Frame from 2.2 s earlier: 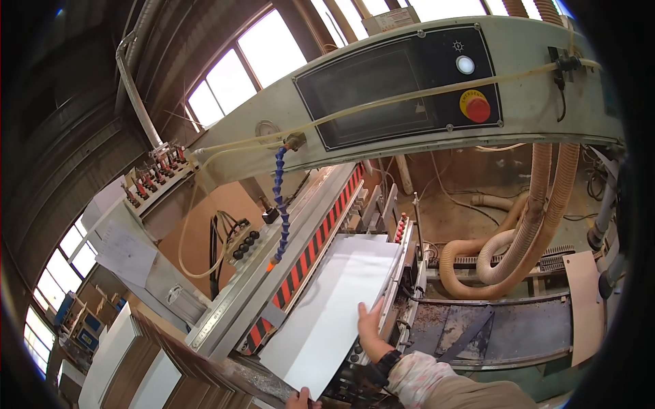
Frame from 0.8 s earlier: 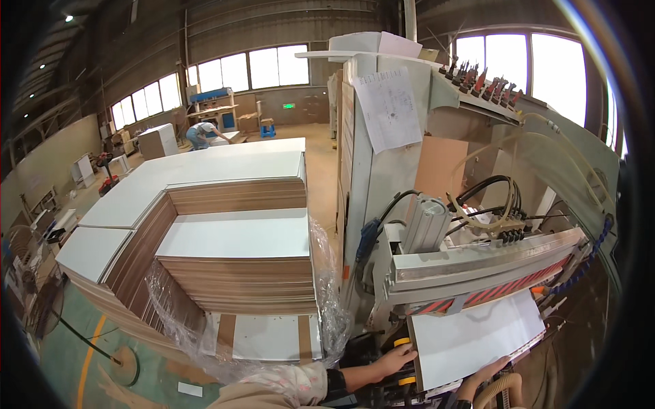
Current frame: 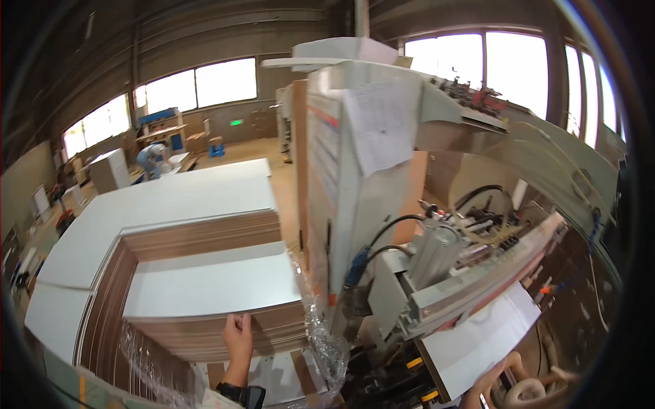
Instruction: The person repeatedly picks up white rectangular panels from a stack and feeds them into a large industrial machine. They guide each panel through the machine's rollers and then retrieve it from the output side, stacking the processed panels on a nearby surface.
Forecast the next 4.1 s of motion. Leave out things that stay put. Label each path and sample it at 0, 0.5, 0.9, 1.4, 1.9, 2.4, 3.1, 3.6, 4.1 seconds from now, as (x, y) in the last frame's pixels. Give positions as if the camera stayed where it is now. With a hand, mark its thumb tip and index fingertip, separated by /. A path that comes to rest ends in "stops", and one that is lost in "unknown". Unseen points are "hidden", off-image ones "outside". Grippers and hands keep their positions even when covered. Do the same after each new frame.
white rectangular panel: (481, 339) (484, 334) (492, 333) (490, 331) (488, 330) (485, 323) (498, 297) (500, 311) (504, 315)
left hand: (247, 316)/(243, 327) (358, 398)/(353, 400) (463, 381)/(466, 369) (462, 380)/(474, 364) (463, 379)/(474, 363) (490, 349)/(492, 339) (513, 314)/(517, 306) (509, 330)/(512, 332) (513, 333)/(517, 335)
right hand: (507, 364)/(507, 358) (483, 357)/(491, 355) (474, 367)/(487, 356) (469, 375)/(483, 357) (483, 374)/(482, 360) (477, 394)/(469, 388) (490, 352)/(484, 346) (501, 346)/(491, 342) (502, 346)/(493, 342)

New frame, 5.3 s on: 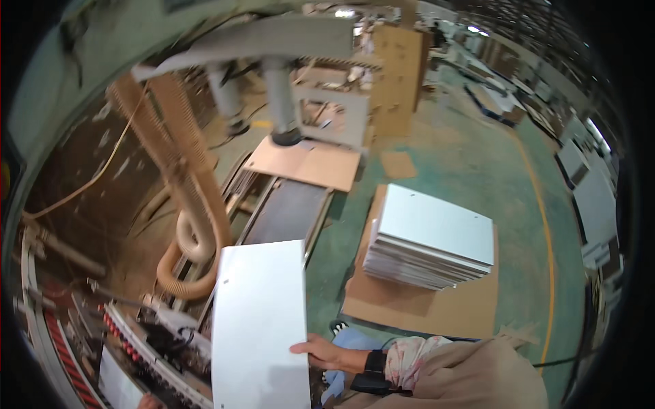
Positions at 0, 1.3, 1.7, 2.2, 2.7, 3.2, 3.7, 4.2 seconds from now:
white rectangular panel: (261, 332) (444, 217) hidden hidden hidden hidden hidden hidden
white rectangular panel: (118, 383) hidden outside stops
left hand: outside/(159, 402) (363, 247)/(368, 257) (309, 327)/(313, 326) unknown
right hand: (291, 348)/(284, 342) (420, 252)/(427, 266) (309, 269)/(325, 276) unknown

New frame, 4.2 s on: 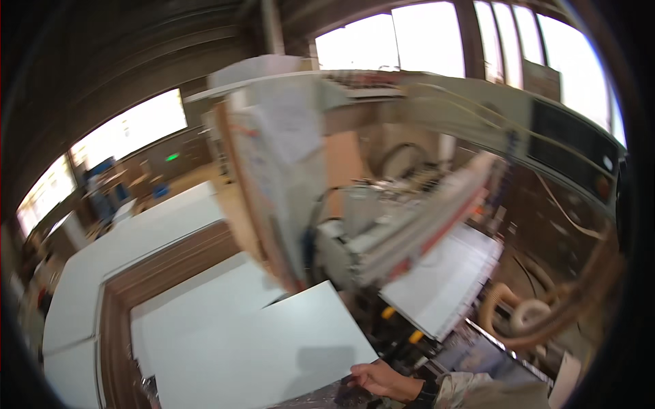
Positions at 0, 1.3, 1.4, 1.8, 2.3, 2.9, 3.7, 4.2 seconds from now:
white rectangular panel: (266, 353) (449, 275) (454, 270) (456, 269) (454, 276) (453, 277) (457, 284) (456, 272)
left hand: (158, 395)/(161, 385) (385, 328)/(381, 332) (397, 322)/(396, 326) (393, 309)/(392, 313) (401, 313)/(399, 313) (427, 327)/(411, 313) (196, 328)/(204, 334) (304, 326)/(308, 339)
right hand: (355, 371)/(348, 362) (469, 268)/(481, 271) (474, 262)/(484, 267) (486, 273)/(487, 272) (486, 275)/(487, 271) (480, 290)/(478, 278) (484, 289)/(488, 282) (473, 287)/(482, 283)

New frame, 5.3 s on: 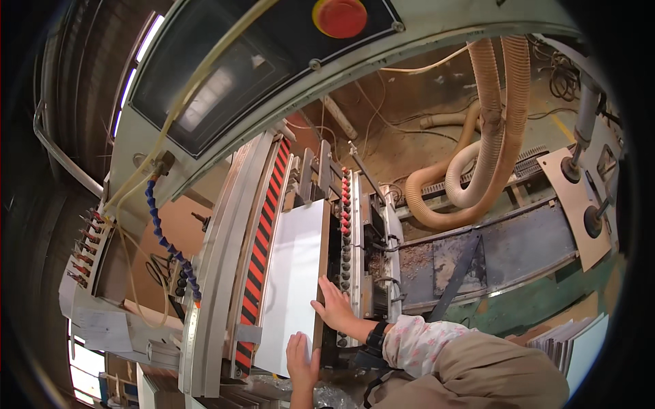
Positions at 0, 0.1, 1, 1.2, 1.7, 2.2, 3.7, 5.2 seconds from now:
white rectangular panel: hidden hidden hidden (307, 280) (302, 277) (384, 297) hidden hidden
white rectangular panel: (294, 286) (293, 288) (296, 278) (283, 272) (281, 265) (295, 265) (309, 281) (309, 281)
left hand: (317, 353)/(304, 339) (316, 354)/(303, 340) (314, 301)/(299, 302) (287, 297)/(277, 296) (281, 292)/(270, 293) (310, 293)/(297, 293) (559, 351)/(563, 337) outside
right hand: (313, 304)/(323, 280) (314, 305)/(323, 282) (358, 318)/(356, 314) (343, 315)/(342, 312) (305, 280)/(307, 281) (395, 323)/(392, 314) (548, 405)/outside outside/(219, 405)

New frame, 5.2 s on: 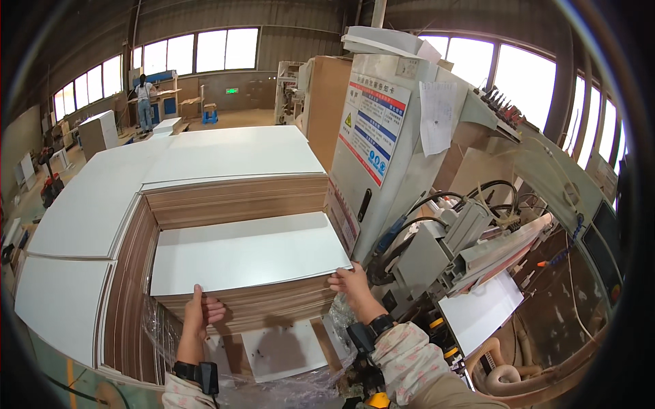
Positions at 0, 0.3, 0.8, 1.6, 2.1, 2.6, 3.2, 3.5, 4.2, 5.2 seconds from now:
white rectangular panel: (249, 254) (253, 258) (265, 276) (387, 352) (464, 336) (484, 303) (480, 300) (478, 308) (485, 302) (485, 302)
white rectangular panel: hidden hidden (288, 257) (288, 257) (288, 257) (288, 257) (288, 257) (288, 257) (268, 262) (382, 359)
left hand: (196, 285)/(215, 302) (196, 286)/(213, 299) (203, 298)/(214, 299) (243, 376)/(231, 364) (382, 371)/(373, 367) (439, 344)/(428, 346) (436, 329)/(432, 328) (444, 328)/(440, 329) (280, 288)/(285, 290) (296, 399)/(293, 388)
right hand: (339, 270)/(340, 266) (341, 282)/(344, 275) (357, 320)/(349, 318) (404, 396)/(398, 385) (499, 347)/(493, 342) (493, 309)/(498, 317) (500, 312)/(495, 309) (505, 316)/(497, 316) (381, 351)/(371, 349) (415, 370)/(403, 371)

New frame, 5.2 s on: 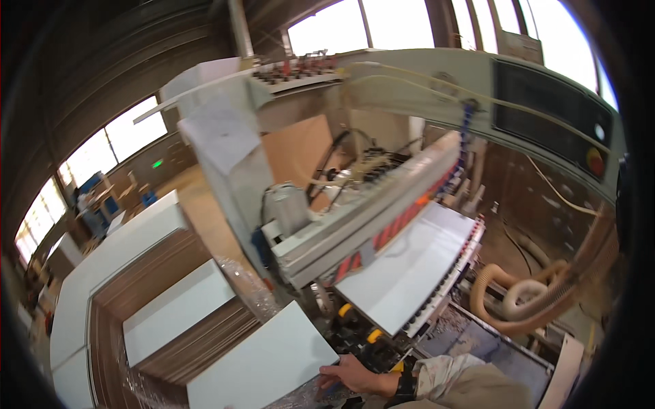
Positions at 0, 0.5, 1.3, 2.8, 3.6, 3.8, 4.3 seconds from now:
white rectangular panel: (264, 366) (377, 336) (423, 259) (425, 270) (426, 261) (430, 256) (443, 253)
left hand: outside/(235, 403) outside/(255, 406) (359, 324)/(358, 318) (331, 360)/(336, 367) (380, 365)/(384, 367) (404, 337)/(401, 333) (428, 279)/(424, 269)
right hand: (325, 368)/(319, 370) (443, 333)/(435, 331) (433, 275)/(449, 268) (451, 282)/(459, 278) (424, 281)/(441, 271) (424, 282)/(439, 271) (453, 326)/(448, 324)

